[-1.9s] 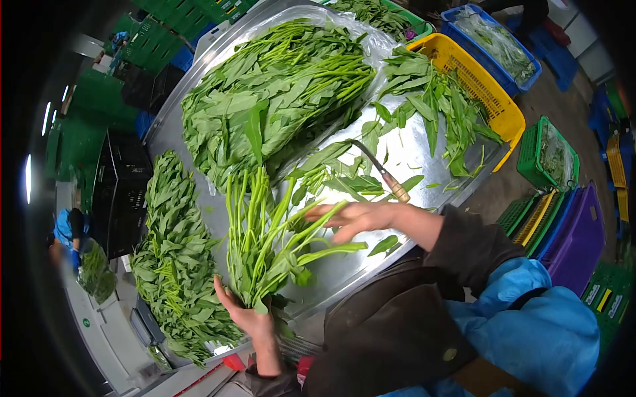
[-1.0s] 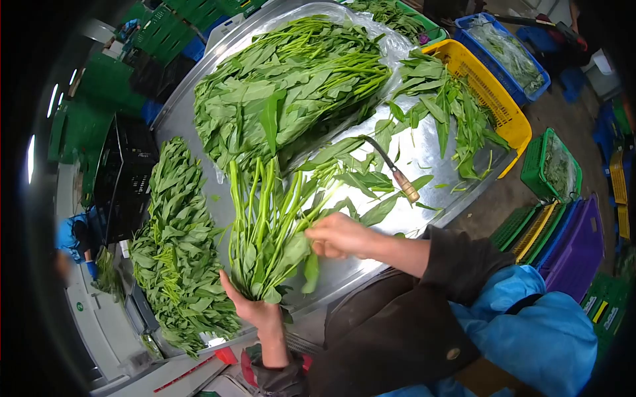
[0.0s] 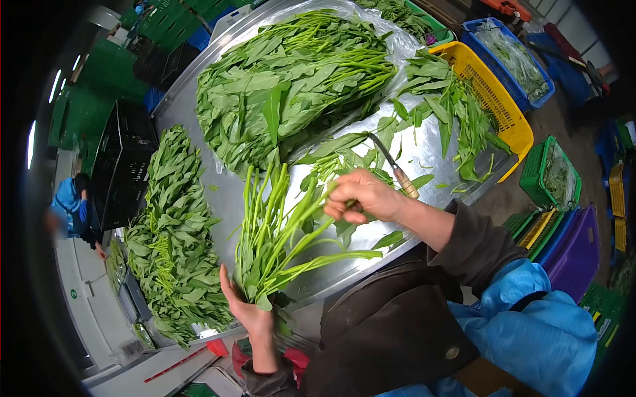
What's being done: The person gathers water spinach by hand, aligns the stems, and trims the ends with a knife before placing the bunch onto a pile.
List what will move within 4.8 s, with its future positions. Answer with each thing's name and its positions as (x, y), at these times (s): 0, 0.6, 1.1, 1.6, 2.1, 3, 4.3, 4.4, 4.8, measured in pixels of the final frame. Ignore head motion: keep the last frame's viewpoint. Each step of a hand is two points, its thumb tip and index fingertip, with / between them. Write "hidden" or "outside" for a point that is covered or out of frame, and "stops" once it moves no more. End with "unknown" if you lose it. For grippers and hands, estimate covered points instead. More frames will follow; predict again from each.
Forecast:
bunch of water spinach: (266, 248) (262, 242) (266, 240) (253, 248) (265, 251) (278, 262) (289, 268) (291, 265) (254, 278)
loose leaf scraps: (348, 167) (348, 167) (348, 167) (348, 167) (348, 167) (348, 167) (348, 167) (348, 167) (350, 198)
left hand: (269, 282)/(221, 265) (269, 285)/(221, 261) (274, 283)/(225, 258) (261, 282)/(218, 267) (270, 279)/(230, 263) (261, 303)/(229, 298) (260, 289)/(261, 276) (259, 291)/(257, 277) (233, 307)/(213, 299)
right hand: (333, 186)/(338, 209) (325, 246)/(310, 232) (316, 218)/(311, 224) (331, 213)/(323, 183) (320, 232)/(312, 225) (316, 184)/(308, 169) (328, 228)/(329, 217) (327, 220)/(330, 215) (340, 167)/(335, 162)

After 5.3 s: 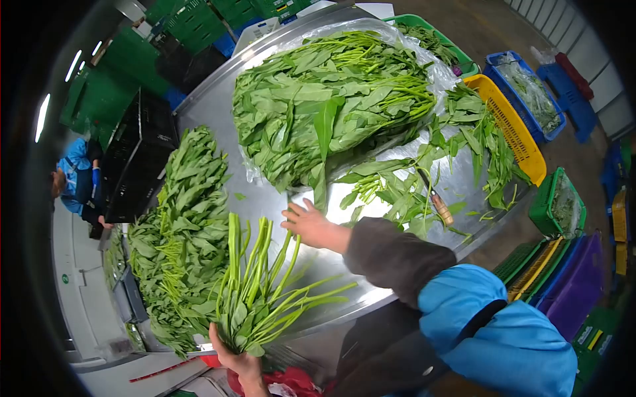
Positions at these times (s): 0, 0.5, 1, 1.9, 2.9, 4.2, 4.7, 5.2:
bunch of water spinach: (253, 298) (262, 271) (289, 266) (274, 274) (284, 277) (282, 278) (281, 279) (280, 284)
loose leaf scraps: (397, 194) (431, 196) (433, 201) (426, 202) stops
left hand: (250, 332)/(208, 323) (253, 300)/(217, 285) (271, 291)/(244, 265) (315, 311)/(320, 307) (323, 279)/(323, 277) (327, 290)/(325, 284) stops
right hand: (300, 233)/(286, 223) (377, 222)/(368, 209) (390, 211)/(390, 189) (338, 254)/(332, 250) (337, 279)/(338, 273) (329, 284)/(331, 278) (341, 289)/(342, 283) (372, 250)/(370, 258)

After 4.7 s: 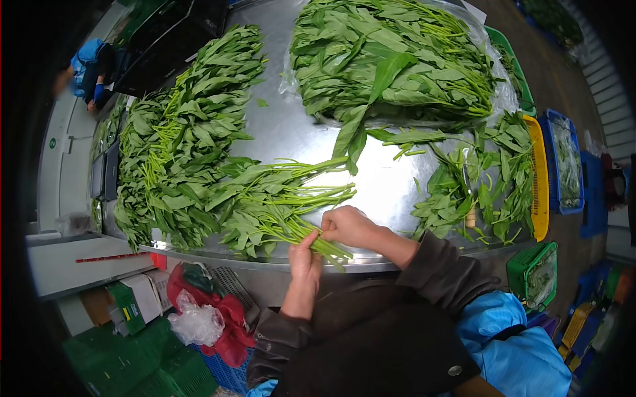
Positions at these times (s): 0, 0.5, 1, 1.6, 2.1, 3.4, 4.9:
bunch of water spinach: (268, 201) (264, 206) (263, 207) (268, 204) (266, 204) (255, 176) (291, 194)
left hand: (314, 232)/(310, 227) (315, 232)/(313, 226) (307, 230)/(308, 218) (307, 220)/(313, 224) (322, 226)/(319, 223) (288, 231)/(289, 221) (333, 227)/(334, 212)
right hand: (325, 238)/(329, 232) (377, 212)/(371, 219) (310, 225)/(310, 223) (366, 183)/(349, 173) (330, 202)/(303, 166) (338, 211)/(336, 176) (333, 206)/(338, 195)

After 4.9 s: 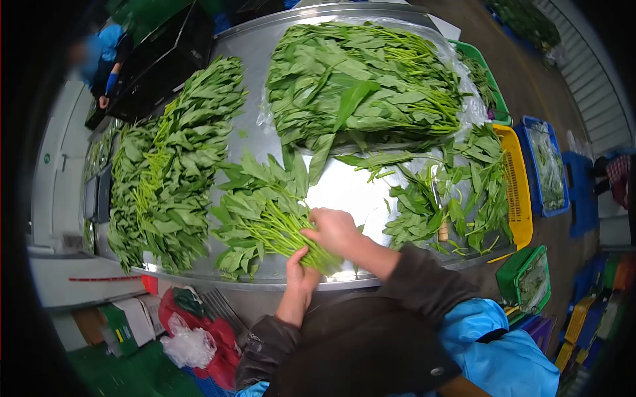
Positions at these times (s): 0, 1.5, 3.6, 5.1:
bunch of water spinach: (268, 218) (269, 217) (305, 200) hidden
left hand: (307, 247)/(310, 234) (300, 249)/(307, 244) (316, 268)/(315, 259) unknown
right hand: (306, 228)/(311, 218) (305, 238)/(305, 236) (311, 264)/(314, 260) unknown

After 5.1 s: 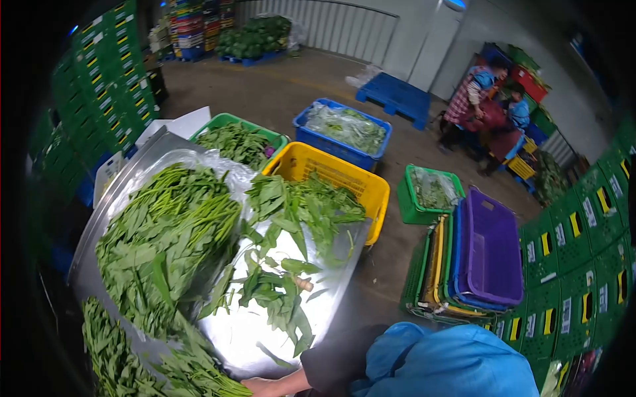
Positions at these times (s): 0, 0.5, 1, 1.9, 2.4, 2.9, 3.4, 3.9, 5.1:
bunch of water spinach: hidden hidden (195, 365) outside (221, 394) (221, 393) (222, 393) (217, 390) outside

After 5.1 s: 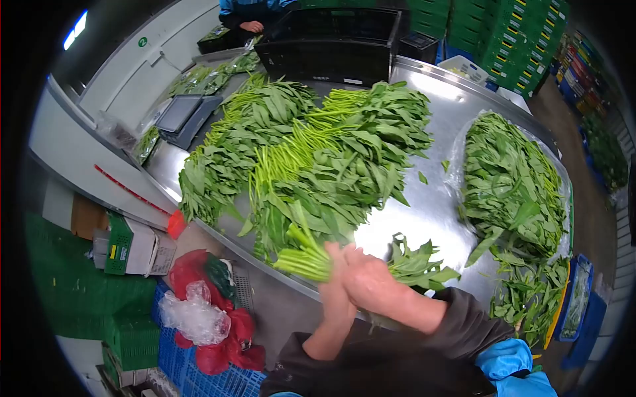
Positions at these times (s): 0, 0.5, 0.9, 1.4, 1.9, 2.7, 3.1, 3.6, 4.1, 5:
bunch of water spinach: (373, 266) (263, 254) (280, 231) (269, 239) (294, 235) hidden hidden hidden hidden hidden
curved knife with wooden handle: hidden hidden hidden hidden hidden (527, 305) (542, 315) hidden hidden (555, 291)
loose leaf scraps: (517, 293) (517, 293) (517, 293) (517, 293) (517, 293) (515, 305) (532, 311) (525, 304) (560, 290) (566, 290)
left hand: (336, 257)/(336, 245) (215, 216)/(220, 211) (244, 189)/(248, 198) (239, 215)/(238, 221) (272, 249)/(258, 235) (506, 282)/(513, 263) (520, 310)/(521, 303) (459, 304)/(458, 304) (520, 299)/(524, 292) (559, 250)/(578, 228)
right hand: (347, 275)/(335, 240) (354, 259)/(353, 222) (393, 226)/(399, 226) (400, 266)/(402, 264) (417, 315)/(414, 311) (517, 324)/(526, 315) (535, 324)/(543, 318) (508, 316)/(509, 312) (544, 306)/(549, 303) (549, 299)/(547, 297)

